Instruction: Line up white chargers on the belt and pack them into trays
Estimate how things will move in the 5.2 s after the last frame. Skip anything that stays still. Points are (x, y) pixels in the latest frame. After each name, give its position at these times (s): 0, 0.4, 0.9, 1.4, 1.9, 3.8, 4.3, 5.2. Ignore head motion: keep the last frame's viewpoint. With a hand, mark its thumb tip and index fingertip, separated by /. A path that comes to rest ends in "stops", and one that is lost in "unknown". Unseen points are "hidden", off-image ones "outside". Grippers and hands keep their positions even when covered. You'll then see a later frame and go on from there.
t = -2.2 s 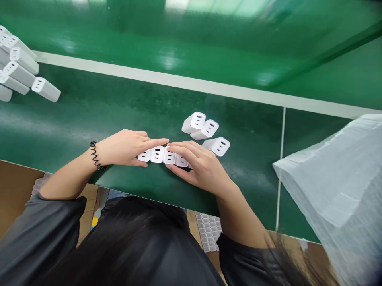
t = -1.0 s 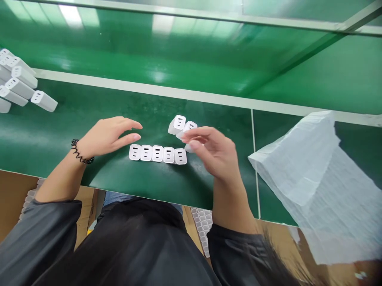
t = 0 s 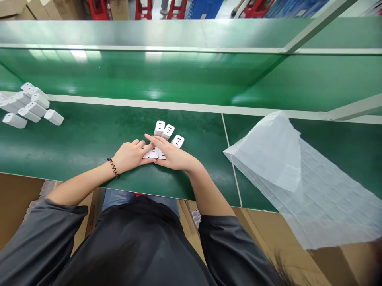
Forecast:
row of four white chargers: (149, 153) (114, 154) (86, 193) (35, 268) hidden (48, 250) (53, 243) (56, 240)
single white charger: (155, 152) (154, 153) (132, 182) (35, 263) (20, 253) (57, 233) (53, 224) (52, 212)
left hand: (156, 160)/(151, 146) (102, 139)/(118, 135) (64, 181)/(87, 172) (1, 279)/(37, 245) outside (53, 253)/(48, 251) (61, 250)/(59, 235) (59, 256)/(62, 234)
right hand: (155, 159)/(144, 135) (145, 156)/(140, 135) (121, 184)/(112, 174) (47, 261)/(12, 276) (40, 234)/(27, 249) (56, 238)/(58, 232) (50, 227)/(54, 222) (50, 216)/(52, 211)

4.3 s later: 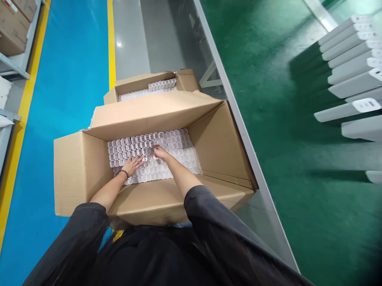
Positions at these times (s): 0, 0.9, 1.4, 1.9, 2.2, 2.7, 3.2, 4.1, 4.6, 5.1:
single white charger: (152, 152) (161, 147) (149, 151) (149, 150) (149, 150) (156, 153) (152, 152) (154, 149) hidden hidden
left hand: (137, 169)/(145, 162) (133, 169)/(145, 162) (136, 171)/(145, 162) (137, 173)/(143, 163) (137, 172)/(143, 163) (137, 174)/(144, 162) (138, 173)/(144, 162) (137, 173)/(144, 161) (150, 156)/(153, 151) (175, 155)/(171, 149)
right hand: (149, 151)/(151, 150) (158, 146)/(159, 143) (148, 155)/(149, 150) (156, 148)/(158, 145) (151, 154)/(152, 150) (158, 152)/(159, 149) (152, 151)/(154, 149) (148, 146)/(150, 146) (207, 196)/(198, 186) unknown

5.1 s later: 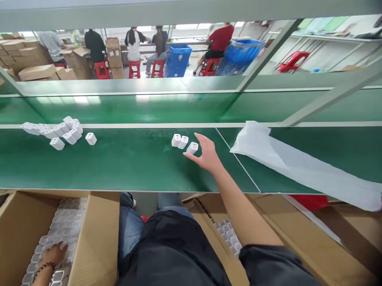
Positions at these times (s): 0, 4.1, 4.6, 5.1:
row of white chargers: hidden hidden (195, 148) (156, 145)
single white charger: hidden hidden (217, 147) (172, 144)

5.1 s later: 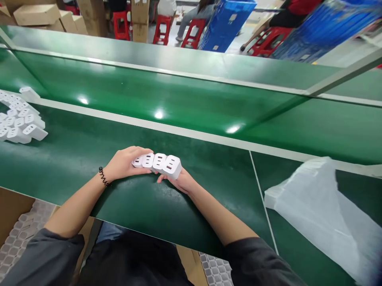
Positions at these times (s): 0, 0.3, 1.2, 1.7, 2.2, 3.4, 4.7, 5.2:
row of white chargers: (149, 161) (149, 162) (138, 170) (140, 172) (137, 172) (129, 170) (120, 174) (140, 170)
single white charger: (173, 166) (172, 165) (167, 173) (169, 176) (178, 167) (153, 174) (141, 177) (165, 175)
left hand: (151, 170)/(151, 153) (146, 169)/(147, 158) (134, 176)/(136, 164) (138, 185)/(144, 163) (150, 184)/(152, 171) (127, 181)/(130, 157) (111, 183)/(112, 154) (133, 177)/(145, 158)
right hand: (164, 169)/(157, 157) (168, 167)/(164, 156) (163, 178)/(153, 167) (165, 182)/(154, 169) (176, 170)/(165, 159) (150, 184)/(147, 163) (127, 176)/(128, 157) (154, 180)/(151, 162)

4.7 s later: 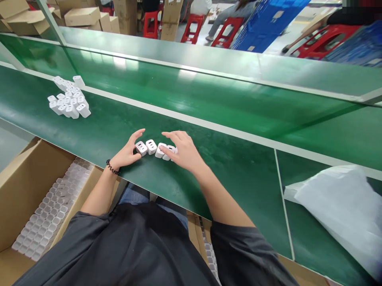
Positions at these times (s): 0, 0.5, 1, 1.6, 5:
row of white chargers: (152, 148) (167, 148) (171, 153) (180, 156) (171, 153)
single white charger: (170, 152) (189, 155) (195, 158) hidden (215, 136)
left hand: (142, 155)/(146, 131) (162, 152)/(173, 139) (173, 160)/(176, 146) (178, 158)/(176, 147) unknown
right hand: (159, 149)/(160, 135) (178, 158)/(178, 144) (182, 161)/(181, 147) (187, 162)/(183, 148) (208, 140)/(220, 126)

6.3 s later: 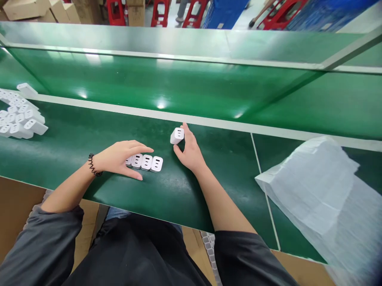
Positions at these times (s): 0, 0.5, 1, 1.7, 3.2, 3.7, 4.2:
row of white chargers: (143, 162) (146, 164) (149, 164) (148, 162) (149, 158) (148, 156) (147, 154)
left hand: (143, 177)/(152, 149) (142, 171)/(147, 157) (147, 169)/(148, 154) (140, 174)/(147, 145) (141, 164)/(145, 146) (136, 168)/(144, 141) (137, 167)/(144, 140)
right hand: (177, 145)/(183, 121) (147, 170)/(150, 155) (152, 169)/(151, 154) (150, 174)/(152, 154) (154, 165)/(153, 150) (156, 167)/(154, 143) (153, 165)/(152, 144)

